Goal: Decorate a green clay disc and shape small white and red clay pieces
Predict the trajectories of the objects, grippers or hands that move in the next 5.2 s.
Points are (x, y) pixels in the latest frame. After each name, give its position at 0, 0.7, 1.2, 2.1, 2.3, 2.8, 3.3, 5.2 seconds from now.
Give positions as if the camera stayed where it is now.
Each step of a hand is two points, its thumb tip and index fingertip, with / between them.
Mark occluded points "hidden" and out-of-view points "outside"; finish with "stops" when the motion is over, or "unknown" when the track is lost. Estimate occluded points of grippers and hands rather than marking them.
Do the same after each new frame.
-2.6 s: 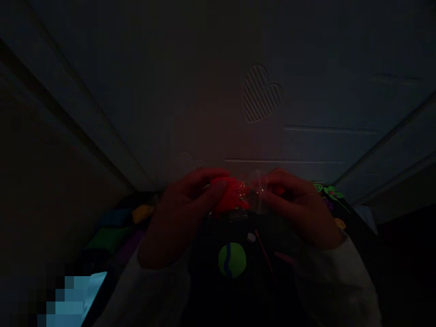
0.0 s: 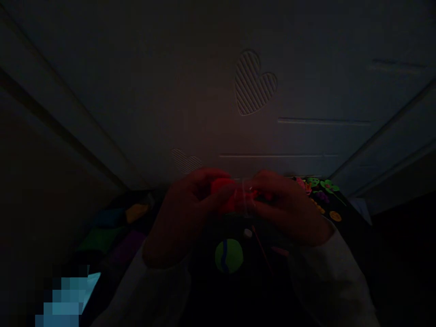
clear bag of red clay: (230, 194) (219, 191) (222, 193) (217, 185) (215, 185) (213, 181) (212, 181) (214, 212)
small red clay piece: (263, 194) (290, 177) (265, 195) (289, 178) (285, 174) (275, 161) (296, 166) (299, 200)
left hand: (236, 187)/(230, 182) (220, 179)/(216, 176) (227, 183)/(221, 179) (212, 171)/(212, 171) (211, 172)/(209, 171) (207, 170)/(206, 167) (206, 169)/(204, 167) (214, 210)/(218, 195)
right hand: (242, 203)/(235, 200) (270, 175)/(267, 165) (243, 201)/(234, 192) (298, 147)/(308, 179) (294, 152)/(308, 178) (284, 157)/(281, 155) (296, 150)/(298, 164) (271, 196)/(271, 203)

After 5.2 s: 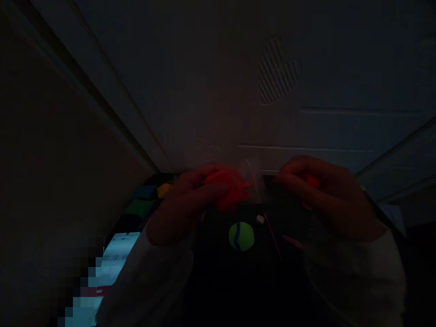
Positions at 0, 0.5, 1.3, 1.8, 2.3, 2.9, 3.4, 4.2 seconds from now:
clear bag of red clay: (232, 186) (201, 169) (164, 163) (214, 173) (235, 174) (237, 174) (241, 178) (234, 174)
small red clay piece: (311, 181) hidden hidden hidden hidden hidden (297, 177) hidden
left hand: (232, 184)/(235, 173) (199, 169)/(204, 160) (161, 163)/(155, 163) (213, 176)/(217, 163) (239, 176)/(243, 165) (235, 177)/(236, 168) (240, 185)/(241, 168) (234, 186)/(240, 185)
right hand: (284, 176)/(284, 182) (327, 168)/(321, 170) (263, 235)/(264, 232) (301, 203)/(297, 204) (262, 167)/(258, 177) (278, 163)/(269, 157) (262, 171)/(258, 180) (247, 189)/(241, 185)

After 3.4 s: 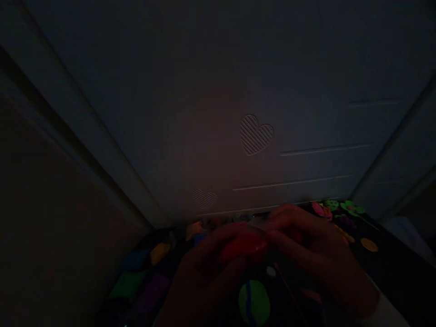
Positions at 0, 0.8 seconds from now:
clear bag of red clay: (245, 243) (237, 237)
left hand: (245, 252)/(243, 229) (239, 251)/(245, 251)
right hand: (263, 233)/(262, 242) (252, 252)/(246, 251)

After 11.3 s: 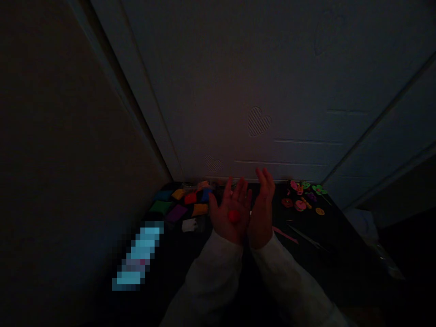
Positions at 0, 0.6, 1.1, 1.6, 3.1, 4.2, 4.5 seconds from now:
small red clay piece: (234, 216) (242, 216) (255, 210) (253, 210) (247, 177) (248, 176) (245, 174)
left hand: (225, 184)/(234, 177) (222, 194)/(240, 186) (235, 199)/(237, 199) unknown
right hand: (259, 191)/(258, 170) (242, 218)/(241, 212) (256, 206)/(255, 204) (253, 207)/(252, 205) (247, 181)/(246, 174) (250, 181)/(251, 170) (249, 181)/(245, 170)

